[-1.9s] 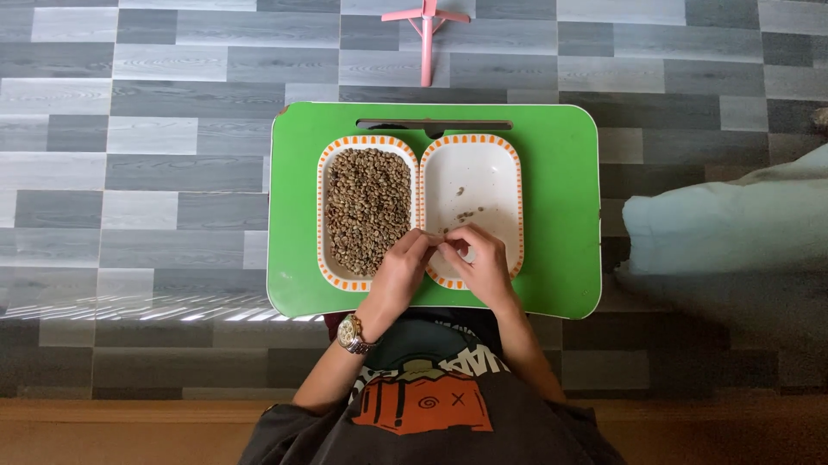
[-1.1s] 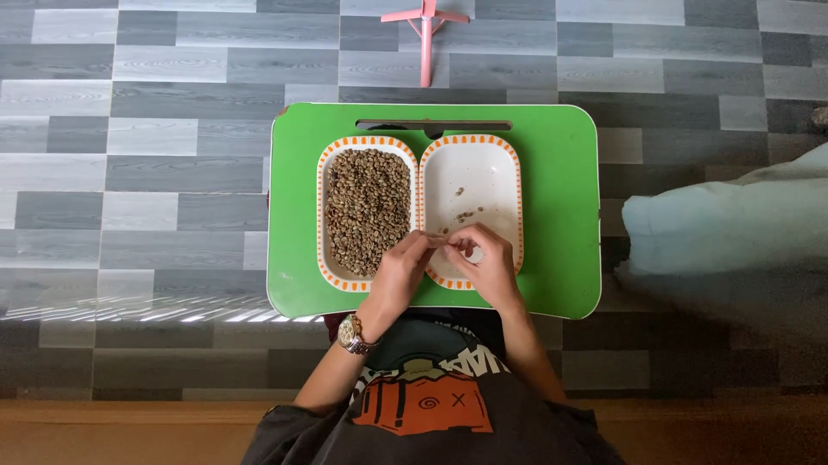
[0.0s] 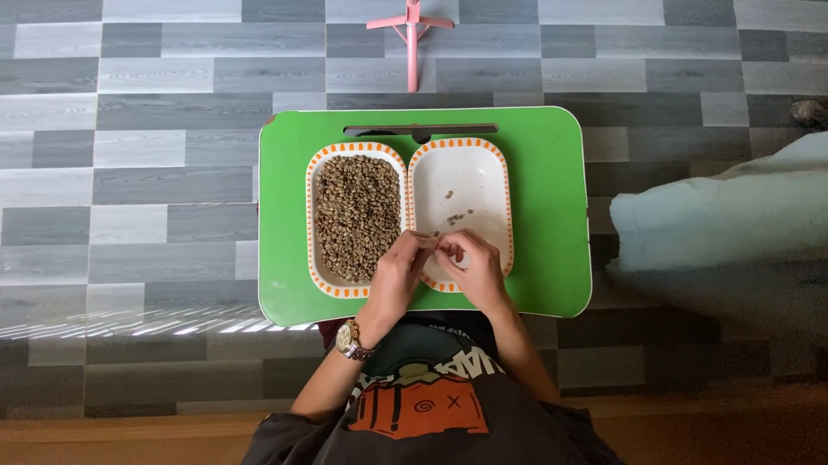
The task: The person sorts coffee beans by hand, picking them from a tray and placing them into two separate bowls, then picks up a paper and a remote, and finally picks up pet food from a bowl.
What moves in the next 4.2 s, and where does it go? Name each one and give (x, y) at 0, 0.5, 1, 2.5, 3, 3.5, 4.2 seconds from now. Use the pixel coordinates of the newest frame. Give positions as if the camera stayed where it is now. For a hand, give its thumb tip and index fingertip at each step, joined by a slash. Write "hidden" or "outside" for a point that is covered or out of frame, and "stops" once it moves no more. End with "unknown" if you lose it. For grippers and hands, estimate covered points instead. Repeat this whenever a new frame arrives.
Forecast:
left hand: (432, 247)/(436, 248) (428, 248)/(434, 248) (434, 252)/(444, 248) (362, 191)/(366, 191) (328, 173)/(341, 159) (347, 174)/(352, 165) (343, 174)/(354, 166)
right hand: (435, 251)/(438, 246) (445, 246)/(445, 242) (439, 251)/(444, 247) (463, 246)/(465, 242) stops

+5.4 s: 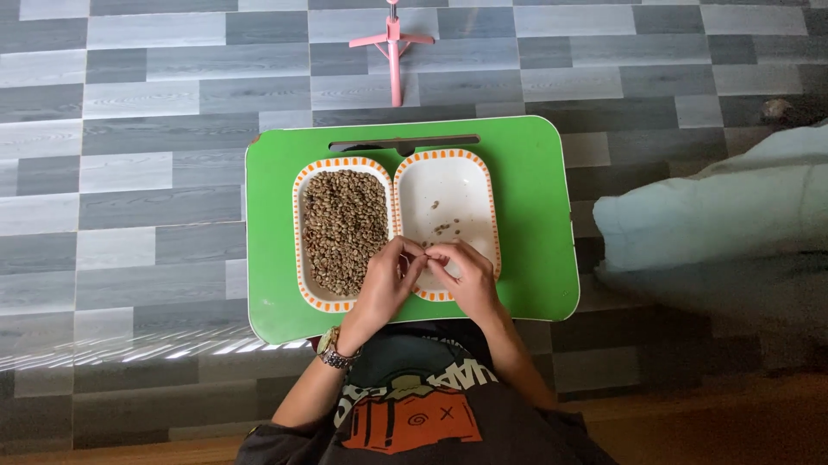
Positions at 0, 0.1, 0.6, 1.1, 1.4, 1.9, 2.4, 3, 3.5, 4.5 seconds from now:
left hand: (426, 260)/(423, 258) (426, 262)/(424, 260) (419, 267)/(419, 264) (426, 270)/(427, 265) (436, 268)/(433, 265) (380, 249)/(375, 247) (351, 231)/(337, 222) (346, 232)/(346, 230) (359, 245)/(362, 243) (403, 269)/(404, 268)
right hand: (430, 258)/(426, 250) (431, 256)/(428, 251) (444, 252)/(444, 252) (430, 263)/(433, 259) (436, 263)/(439, 260) (508, 247)/(513, 232) (618, 245)/(632, 241) (479, 251)/(471, 242) (446, 251)/(438, 244) (417, 262)/(415, 257)

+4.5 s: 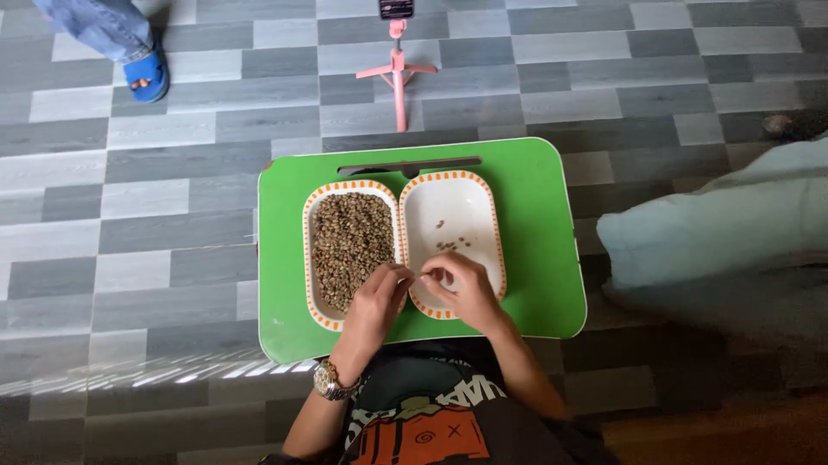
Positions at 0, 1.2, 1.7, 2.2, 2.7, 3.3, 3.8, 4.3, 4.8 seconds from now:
left hand: (411, 280)/(412, 279) (414, 285)/(409, 290) (419, 285)/(412, 294) (382, 274)/(378, 273) (350, 229)/(344, 220) (355, 219)/(354, 212) (351, 224)/(357, 217) (357, 225)/(360, 227) (420, 277)/(415, 286)
right hand: (425, 275)/(422, 270) (426, 280)/(425, 276) (423, 286)/(422, 284) (449, 270)/(448, 268) (450, 269)/(450, 266) (452, 272)/(451, 265) (449, 268)/(449, 266) (445, 270)/(445, 268) (436, 278)/(431, 275)

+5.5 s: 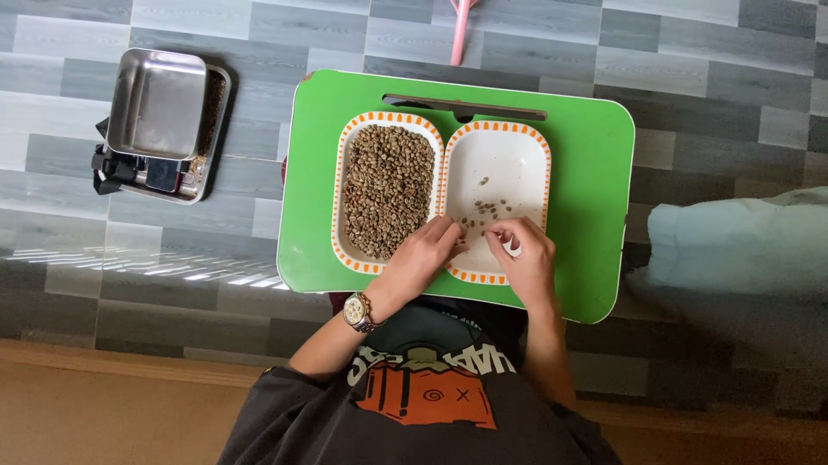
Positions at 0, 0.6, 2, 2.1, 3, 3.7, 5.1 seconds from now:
left hand: (468, 243)/(453, 241) (465, 243)/(455, 241) (409, 149)/(420, 134) (409, 148)/(423, 133) (412, 144)/(420, 136) (442, 223)/(455, 217) (473, 237)/(475, 233)
right hand: (489, 231)/(490, 228) (461, 245)/(462, 245) (486, 231)/(486, 230) (487, 232)/(486, 230) (486, 233)/(486, 233) (473, 231)/(473, 228) (492, 231)/(490, 222)

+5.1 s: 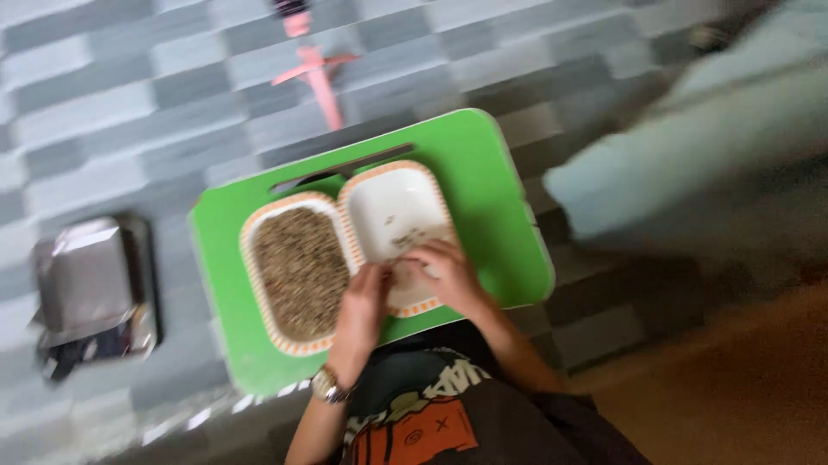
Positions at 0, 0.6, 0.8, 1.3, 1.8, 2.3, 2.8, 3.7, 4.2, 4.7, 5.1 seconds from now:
left hand: (394, 277)/(393, 273) (385, 276)/(383, 277) (385, 278)/(380, 279) (389, 282)/(381, 280) (389, 283)/(378, 288) (343, 282)/(329, 280) (304, 302)/(288, 297) (307, 272)/(298, 267) stops
right hand: (410, 264)/(403, 257) (394, 273)/(392, 271) (393, 275)/(391, 272) (400, 266)/(401, 261) (392, 280)/(389, 281) (405, 267)/(401, 261) (421, 269)/(412, 262) (402, 270)/(404, 264) (402, 270)/(404, 264) (399, 270)/(400, 264) (394, 273)/(396, 267)

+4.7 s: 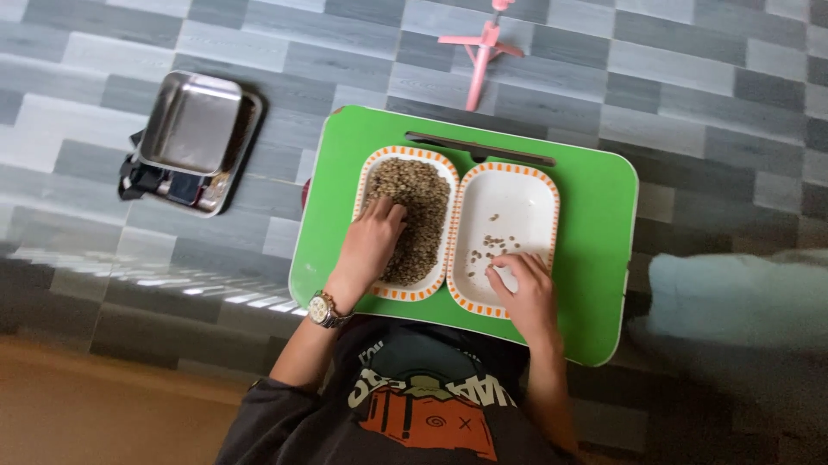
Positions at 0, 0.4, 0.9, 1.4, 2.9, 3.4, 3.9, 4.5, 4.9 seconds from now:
left hand: (402, 230)/(400, 219) (400, 227)/(397, 216) (392, 224)/(393, 218) (397, 232)/(394, 226) (466, 266)/(455, 271) (294, 254)/(291, 241) (236, 331)/(204, 343) (287, 218)/(283, 205) (375, 212)/(380, 198)
right hand: (489, 268)/(494, 263) (484, 268)/(490, 264) (486, 276)/(490, 266) (491, 280)/(494, 270) (471, 278)/(466, 279) (506, 276)/(503, 269) (533, 275)/(533, 269) (519, 267)/(521, 261) (522, 266)/(524, 260)

